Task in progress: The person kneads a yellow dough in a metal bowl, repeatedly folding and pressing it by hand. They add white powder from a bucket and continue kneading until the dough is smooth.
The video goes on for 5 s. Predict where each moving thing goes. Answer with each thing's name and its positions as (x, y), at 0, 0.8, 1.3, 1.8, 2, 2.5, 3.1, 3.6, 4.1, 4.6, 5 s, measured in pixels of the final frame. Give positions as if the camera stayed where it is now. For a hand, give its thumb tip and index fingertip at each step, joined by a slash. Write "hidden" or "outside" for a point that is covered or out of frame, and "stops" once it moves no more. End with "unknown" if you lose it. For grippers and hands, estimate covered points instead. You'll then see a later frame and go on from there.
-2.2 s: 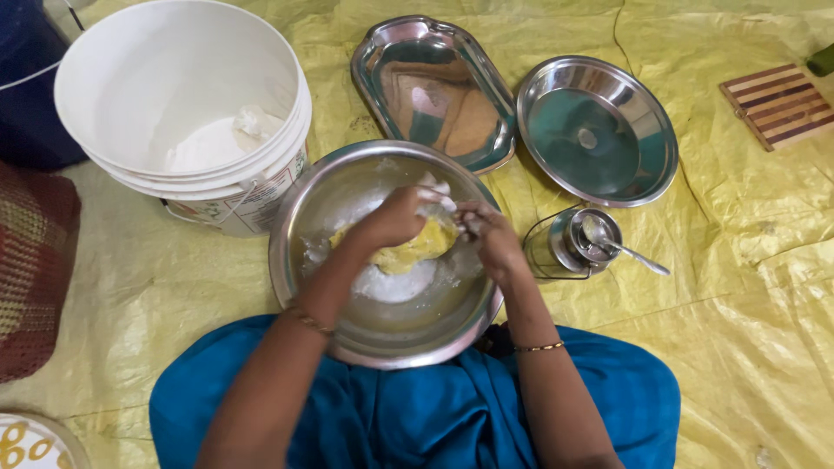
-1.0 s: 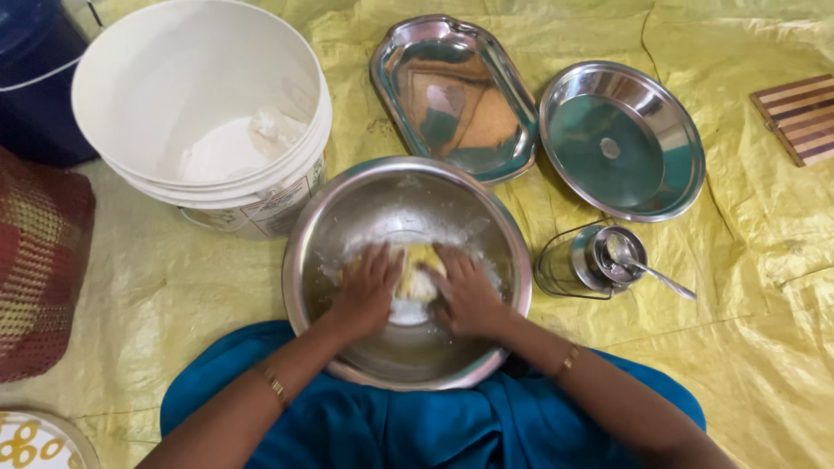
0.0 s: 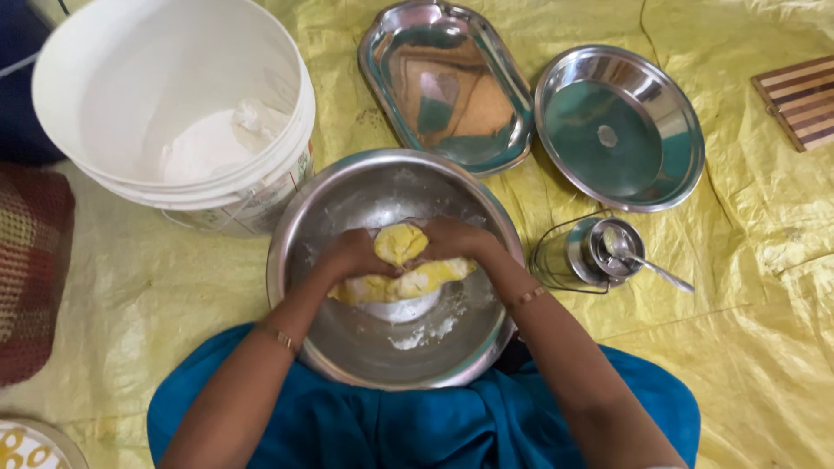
yellow dough: (401, 264) (398, 276) (403, 269) (422, 271) (430, 292) (420, 238) (417, 266) (391, 284) (397, 271) (394, 261) (386, 269)
left hand: (394, 279)/(376, 250) (367, 325)/(357, 249) (402, 312)/(390, 247) (433, 302)/(397, 247) (433, 320)/(411, 272) (435, 271)/(393, 225) (326, 241)/(312, 231) (372, 242)/(374, 218) (396, 257)/(383, 223) (403, 255)/(386, 239) (373, 232)/(365, 234)
right hand: (409, 272)/(400, 233) (427, 304)/(424, 235) (423, 287)/(402, 244) (438, 274)/(412, 237) (444, 264)/(422, 251) (425, 227)/(421, 204) (397, 289)/(381, 260) (399, 298)/(392, 273) (394, 290)/(398, 250) (391, 297)/(403, 246) (429, 262)/(440, 228)

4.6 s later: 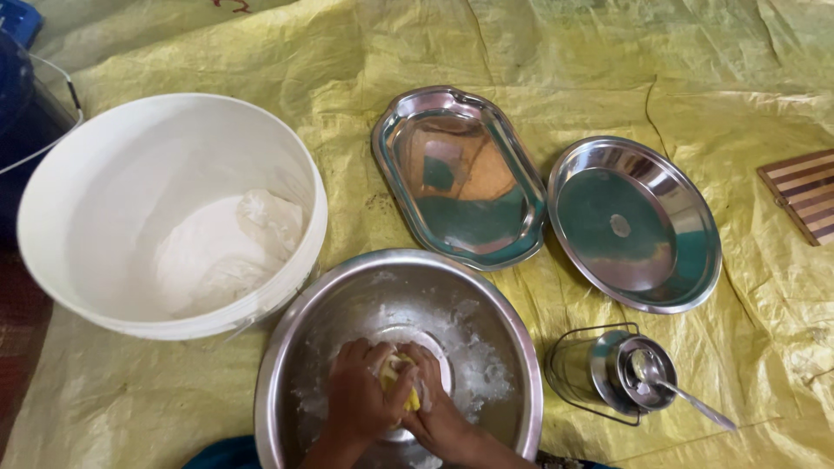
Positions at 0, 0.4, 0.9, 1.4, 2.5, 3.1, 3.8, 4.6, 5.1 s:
yellow dough: (399, 379) (391, 387) (392, 391) (395, 380) (408, 364) (401, 461) (397, 419) (423, 401) (416, 376)
left hand: (409, 374)/(392, 352) (377, 345)/(368, 343) (376, 346)/(373, 336) (379, 340)/(372, 329) (406, 377)/(402, 316) outside/(401, 399) (395, 433)/(415, 375) (422, 454)/(412, 363) (419, 405)/(406, 340)
right hand: (394, 415)/(409, 357) (437, 374)/(449, 331) (442, 416)/(445, 410) (415, 406)/(420, 396) (418, 362)/(405, 322) outside/(406, 398) (406, 416)/(404, 356) (427, 448)/(419, 368) (427, 384)/(421, 336)

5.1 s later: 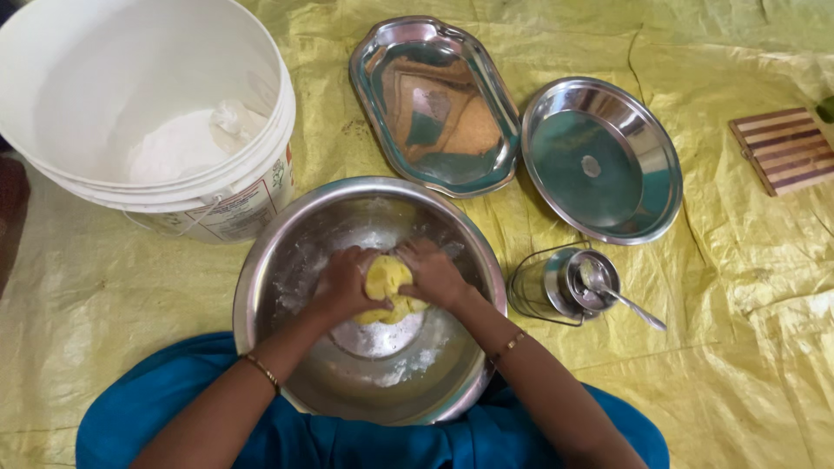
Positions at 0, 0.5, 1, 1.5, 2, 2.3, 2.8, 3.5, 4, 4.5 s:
yellow dough: (388, 285) (393, 294) (382, 332) (386, 323) (395, 305) (379, 296) (388, 295) (389, 251) (380, 281) (381, 298)
left hand: (389, 310)/(380, 253) (383, 311)/(387, 263) (376, 370)/(379, 286) (378, 361)/(380, 290) (385, 319)/(382, 271) (349, 343)/(370, 316) (376, 344)/(383, 261) (377, 297)/(387, 237) (363, 320)/(356, 241) (376, 333)/(374, 272)
right hand: (398, 294)/(394, 250) (404, 310)/(398, 269) (380, 354)/(384, 291) (392, 357)/(390, 296) (407, 317)/(392, 260) (423, 357)/(404, 326) (386, 336)/(389, 268) (406, 292)/(396, 240) (402, 303)/(412, 247) (388, 330)/(393, 278)

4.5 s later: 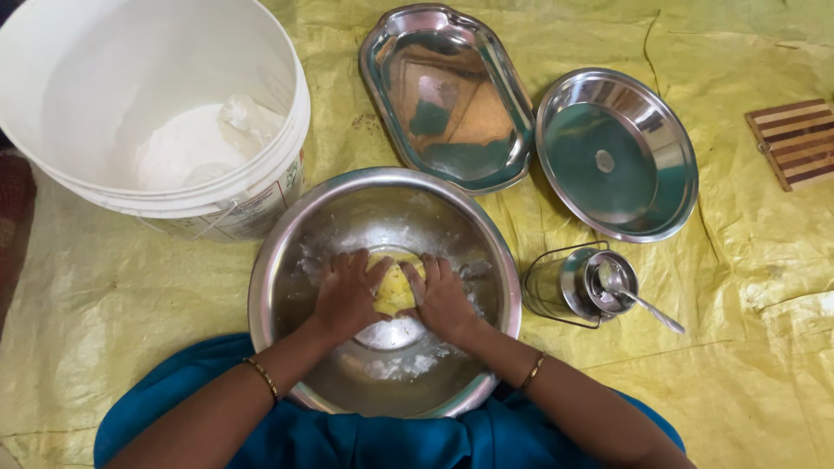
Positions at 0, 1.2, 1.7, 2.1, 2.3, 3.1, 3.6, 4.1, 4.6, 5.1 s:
yellow dough: (395, 284) (393, 277) (394, 273) (391, 275) (389, 274) (391, 274) (390, 275) (385, 271) (390, 280) (397, 229)
left hand: (390, 320)/(388, 257) (357, 275)/(355, 256) (357, 275)/(358, 257) (356, 274)/(357, 258) (356, 274)/(357, 257) (352, 272)/(352, 255) (351, 271)/(351, 256) (381, 314)/(371, 235) (388, 318)/(387, 248) (381, 268)/(386, 211)
right hand: (401, 316)/(407, 264) (461, 278)/(477, 266) (455, 252)/(449, 250) (438, 276)/(453, 272) (440, 264)/(439, 254) (440, 263)/(435, 262) (432, 274)/(433, 268) (390, 295)/(398, 243) (392, 312)/(393, 254) (408, 253)/(401, 210)

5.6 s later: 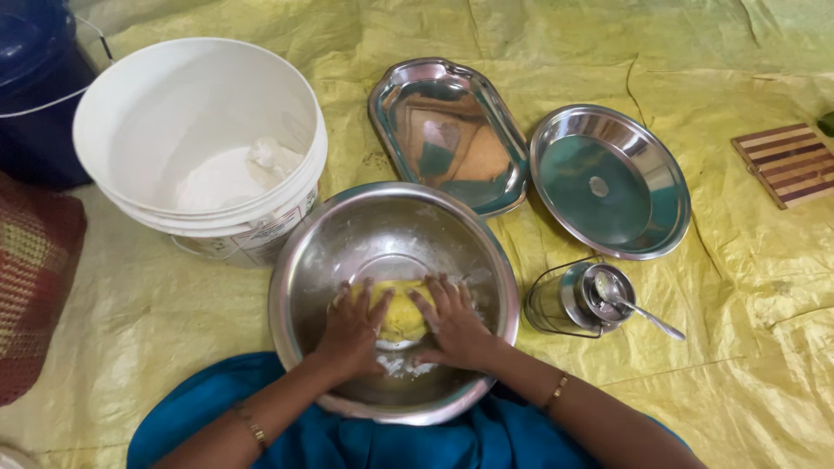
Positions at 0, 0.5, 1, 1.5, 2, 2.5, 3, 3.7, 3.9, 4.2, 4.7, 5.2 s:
yellow dough: (400, 309) (383, 291) (391, 281) (392, 321) (392, 303) (386, 305) (393, 291) (392, 284) (397, 280) (392, 293) (381, 317) (376, 317)
left hand: (379, 370)/(387, 288) (381, 316)/(369, 265) (353, 323)/(381, 287) (385, 367)/(382, 286) (382, 326)/(383, 276) (347, 360)/(360, 332) (389, 278)/(375, 255) (400, 325)/(386, 265) (410, 310)/(384, 255) (397, 323)/(355, 258) (326, 319)/(344, 315) (319, 298)/(321, 300)
right hand: (415, 359)/(414, 291) (388, 318)/(390, 259) (424, 324)/(411, 277) (401, 359)/(396, 288) (392, 309)/(390, 269) (435, 329)/(432, 311) (408, 287)/(420, 261) (396, 273)/(399, 254) (393, 255)/(399, 237) (384, 284)/(376, 250) (358, 345)/(351, 319) (349, 358)/(347, 323)

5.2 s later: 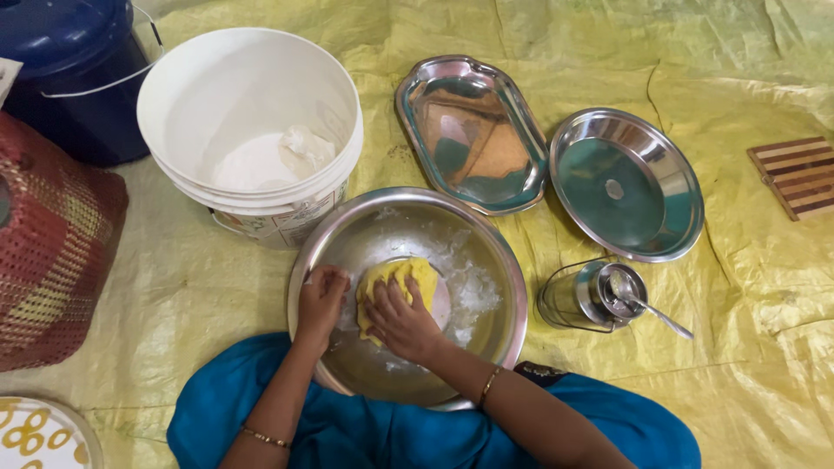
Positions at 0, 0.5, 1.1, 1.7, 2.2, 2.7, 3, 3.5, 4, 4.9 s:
yellow dough: (396, 294) (391, 298) (409, 309) (407, 297) (403, 281) (408, 272) (412, 273) (404, 302) (413, 322) (410, 293)
left hand: (344, 274)/(345, 276) (353, 275)/(351, 272) (410, 356)/(393, 268) (412, 301)/(391, 251) (368, 333)/(398, 288) (419, 309)/(401, 241) (414, 296)/(411, 253) (404, 360)/(415, 298) (407, 376)/(405, 297) (385, 354)/(409, 296)
right hand: (370, 331)/(368, 298) (402, 284)/(399, 276) (397, 350)/(394, 297) (401, 259)/(404, 239) (424, 357)/(412, 306) (413, 290)/(412, 247) (413, 301)/(419, 261) (432, 363)/(423, 310) (410, 369)/(414, 300) (444, 368)/(420, 313)

